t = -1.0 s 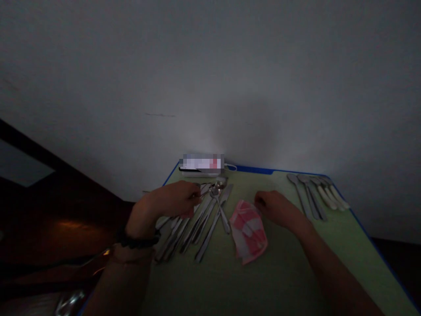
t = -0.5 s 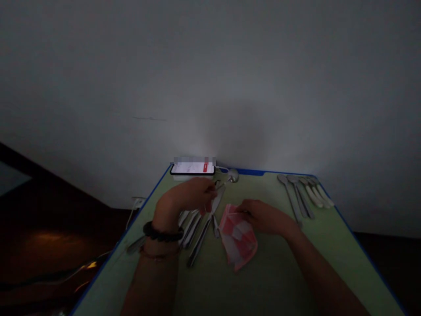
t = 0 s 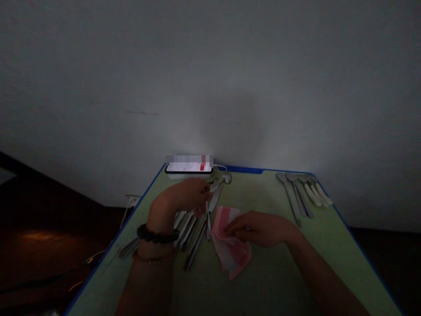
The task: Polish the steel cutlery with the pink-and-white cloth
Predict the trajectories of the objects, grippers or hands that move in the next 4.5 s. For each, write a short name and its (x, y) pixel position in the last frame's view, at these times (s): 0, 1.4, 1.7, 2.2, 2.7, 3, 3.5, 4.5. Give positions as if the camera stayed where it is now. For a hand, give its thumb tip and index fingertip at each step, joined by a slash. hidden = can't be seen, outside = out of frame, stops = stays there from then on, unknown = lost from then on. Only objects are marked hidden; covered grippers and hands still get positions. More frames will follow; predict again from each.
pink-and-white cloth: (230, 241) (282, 195) (252, 198) (253, 183) (260, 175) (260, 160) (270, 158) (253, 171)
long steel spoon: (212, 190) (230, 192) (228, 197) (230, 188) (240, 176) (238, 172) (238, 168) (238, 179)
left hand: (215, 195)/(208, 206) (228, 192)/(225, 197) (226, 199)/(225, 203) (229, 189)/(228, 197) (239, 178)/(238, 185) (238, 177)/(239, 181) (234, 173)/(234, 181) (237, 181)/(234, 189)
right hand: (238, 235)/(225, 242) (286, 167)/(279, 168) (260, 176)/(255, 177) (257, 180)/(263, 163) (274, 159)/(262, 158) (273, 149)/(263, 145) (283, 155)/(281, 142) (259, 166)/(251, 170)

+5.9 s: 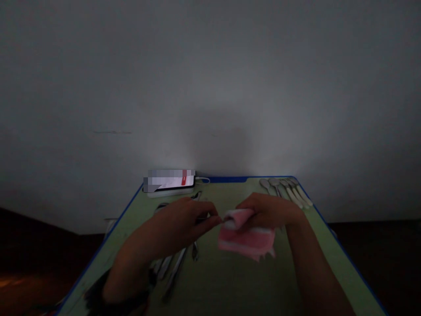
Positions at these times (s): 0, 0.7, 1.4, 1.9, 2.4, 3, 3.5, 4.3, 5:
pink-and-white cloth: (245, 236) (253, 168) (256, 190) (259, 212) (261, 209) (270, 238) (266, 247) (245, 234) (254, 218)
long steel spoon: (222, 221) (228, 192) (218, 185) (226, 216) (227, 218) (235, 230) (232, 227) (217, 215) (220, 206)
left hand: (221, 221)/(216, 228) (223, 200)/(218, 216) (209, 194)/(207, 202) (185, 256)/(210, 224) (194, 269)/(219, 229) (201, 259)/(223, 235) (212, 232)/(222, 230) unknown
right hand: (241, 232)/(240, 232) (259, 166)/(242, 170) unknown

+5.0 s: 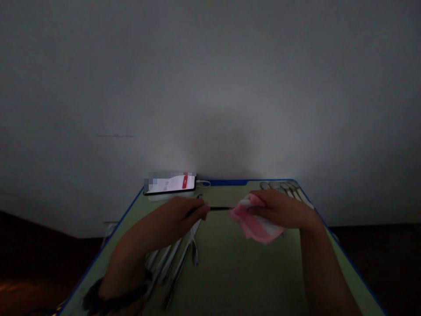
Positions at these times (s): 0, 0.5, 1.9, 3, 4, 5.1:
pink-and-white cloth: (256, 221) (243, 205) (250, 185) (246, 190) (242, 211) (249, 214)
long steel spoon: (222, 209) (224, 206) (230, 195) (220, 189) (221, 204) (224, 206)
left hand: (208, 210)/(201, 223) (221, 210)/(225, 219) (229, 201)/(227, 215) (214, 197)/(215, 207) (215, 207)/(212, 218) (217, 209)/(215, 220)
right hand: (252, 210)/(255, 213) (238, 194)/(239, 194) (257, 170)/(256, 191) (249, 179)/(247, 172) (241, 202)/(228, 197) (240, 203)/(235, 201)

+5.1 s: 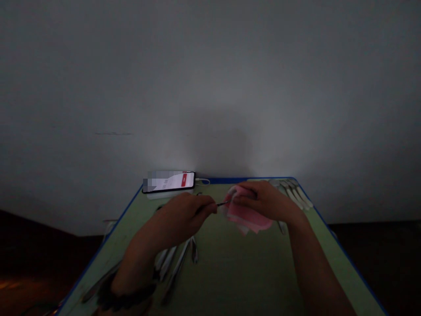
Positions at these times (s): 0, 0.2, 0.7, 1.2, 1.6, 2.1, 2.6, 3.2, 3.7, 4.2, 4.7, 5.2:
pink-and-white cloth: (247, 212) (246, 213) (247, 215) (248, 220) (249, 223) (250, 224) (249, 224) (249, 225) (249, 224) (249, 225) (238, 209) (226, 189)
long steel spoon: (222, 205) (222, 205) (222, 206) (221, 209) (222, 211) (221, 212) (221, 212) (221, 213) (220, 212) (222, 212) (215, 199) (219, 200)
left hand: (214, 207)/(212, 218) (214, 208)/(213, 218) (215, 208)/(213, 219) (217, 212)/(205, 224) (218, 213)/(206, 227) (213, 214)/(204, 227) (216, 211)/(205, 227) (216, 212)/(204, 227) (214, 215)/(205, 228) (217, 214)/(205, 227) (213, 203)/(202, 216) (213, 192)/(211, 203)
right hand: (238, 201)/(233, 200) (238, 203)/(233, 200) (238, 205)/(232, 202) (238, 207)/(232, 205) (237, 209)/(237, 212) (236, 209)/(233, 210) (236, 209)/(236, 213) (235, 210)/(239, 215) (236, 210)/(236, 213) (236, 209)/(235, 212) (231, 195)/(234, 200) (229, 177)/(227, 175)

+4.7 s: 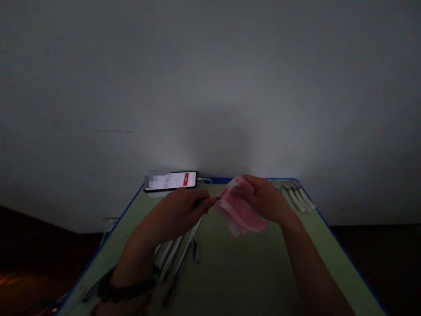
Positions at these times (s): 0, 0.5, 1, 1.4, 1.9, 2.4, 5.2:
pink-and-white cloth: (241, 209) (229, 189) (234, 188) (234, 194) (240, 200) (235, 205) (245, 195)
long steel spoon: (218, 198) (222, 200) (225, 201) (226, 208) (231, 218) (227, 219) (235, 218)
left hand: (216, 203)/(205, 216) (216, 192)/(214, 203) (224, 210)/(223, 213) (230, 212)/(229, 217) (232, 222)/(235, 229) (230, 222)/(232, 229) (237, 226)/(233, 244)
right hand: (234, 195)/(237, 200) (232, 177)/(230, 175) (241, 180)/(232, 181) (242, 187)/(235, 188) (250, 188)/(238, 190) (238, 197)/(235, 195) (253, 186)/(242, 190)

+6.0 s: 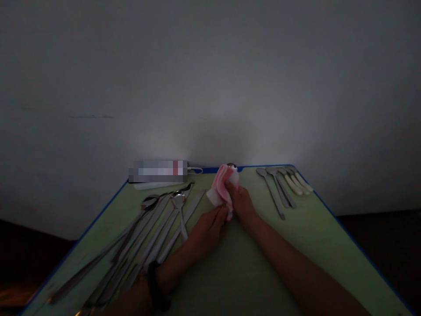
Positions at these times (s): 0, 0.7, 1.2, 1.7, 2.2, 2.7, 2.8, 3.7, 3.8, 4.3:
pink-and-white cloth: (223, 187) (225, 188) (227, 188) (246, 175) (229, 188) (223, 189) (218, 192) (224, 188) (227, 187) (244, 191)
long steel spoon: (222, 200) (228, 207) (225, 202) (233, 203) (229, 202) (229, 194) (227, 194) (225, 216) (225, 212) (227, 195)
left hand: (225, 221)/(229, 223) (226, 216)/(224, 236) (223, 216)/(225, 227) (227, 215)/(223, 235) (225, 220)/(227, 223) (222, 211)/(224, 217) unknown

